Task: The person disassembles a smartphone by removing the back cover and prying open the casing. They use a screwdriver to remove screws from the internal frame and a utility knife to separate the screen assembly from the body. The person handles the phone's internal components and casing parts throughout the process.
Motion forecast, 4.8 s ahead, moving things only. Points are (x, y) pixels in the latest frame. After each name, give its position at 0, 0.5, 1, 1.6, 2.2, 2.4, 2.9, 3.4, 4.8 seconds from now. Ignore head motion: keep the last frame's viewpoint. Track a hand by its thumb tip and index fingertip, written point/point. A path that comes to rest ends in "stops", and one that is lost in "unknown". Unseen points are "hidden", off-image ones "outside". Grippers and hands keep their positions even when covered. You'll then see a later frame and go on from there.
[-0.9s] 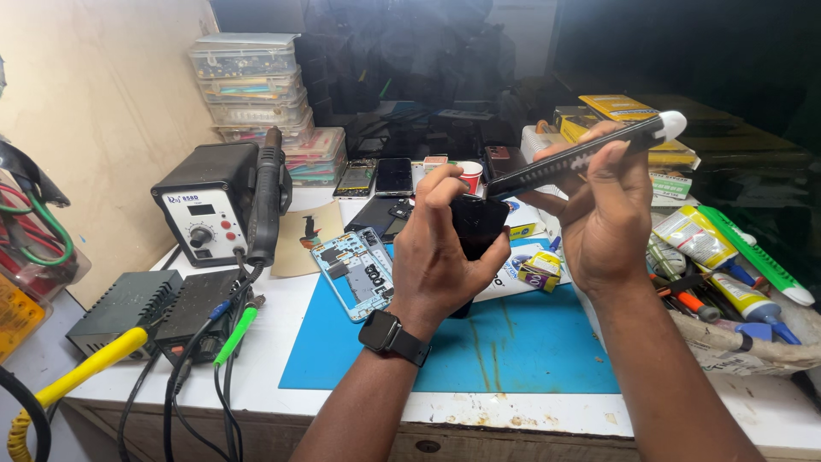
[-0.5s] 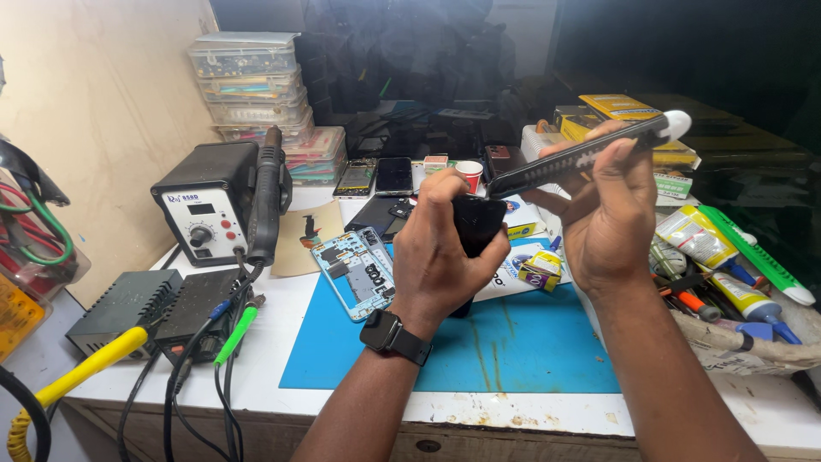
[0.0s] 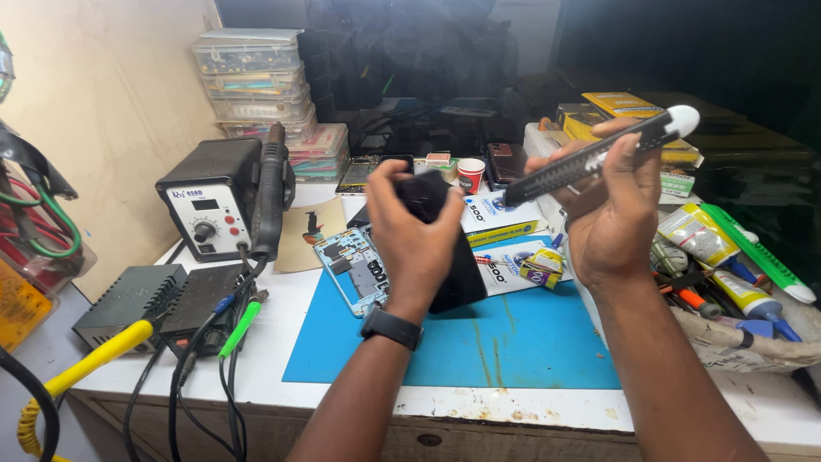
black smartphone screen assembly: (444, 243) (403, 230) (482, 244) (457, 240) (440, 239) (439, 240) (438, 242) (438, 242) (445, 247)
black and white utility knife: (595, 158) (483, 223) (565, 183) (596, 171) (545, 181) (537, 183) (534, 186) (533, 189) (542, 190)
left hand: (456, 191)/(405, 166) (366, 179)/(357, 195) (506, 217)/(447, 173) (494, 218)/(439, 163) (465, 203)/(403, 175) (466, 203)/(406, 177) (463, 205)/(403, 176) (463, 205)/(402, 175) (460, 220)/(451, 177)
right hand: (630, 131)/(600, 126) (448, 269)/(467, 263) (518, 186)/(515, 197) (619, 140)/(565, 150) (557, 160)/(515, 145) (539, 166)/(503, 156) (536, 172)/(503, 157) (533, 174)/(500, 162) (565, 164)/(510, 169)

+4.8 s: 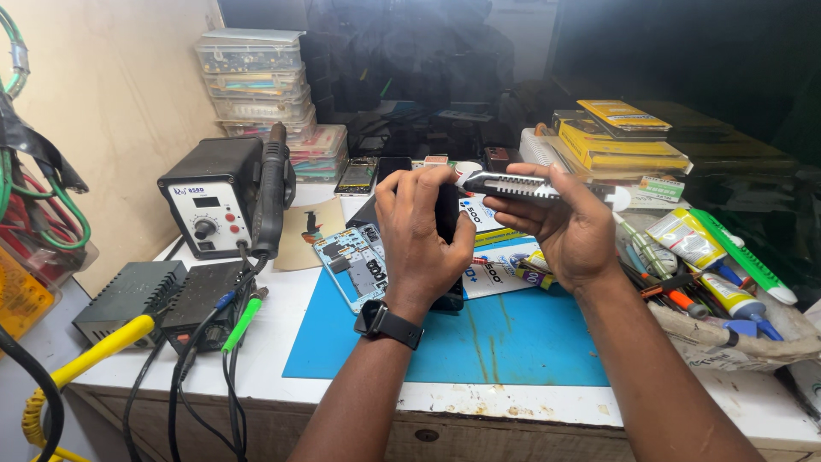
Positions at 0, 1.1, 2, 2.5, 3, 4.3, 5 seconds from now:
black smartphone screen assembly: (445, 244) (431, 246) (427, 238) (426, 242) stops
black and white utility knife: (541, 190) (544, 186) (518, 195) (516, 199) (521, 200) (530, 196) (529, 199)
left hand: (461, 218)/(453, 175) (438, 206)/(427, 185) (437, 200)/(415, 176) (438, 201)/(415, 175) (436, 206)/(418, 175) (431, 182)/(425, 181) (427, 179)/(423, 181)
right hand: (565, 164)/(511, 169) (564, 165)/(516, 155) (527, 183)/(490, 170) (519, 188)/(487, 175) (520, 187)/(488, 179) (535, 181)/(498, 179) (531, 185)/(496, 181)

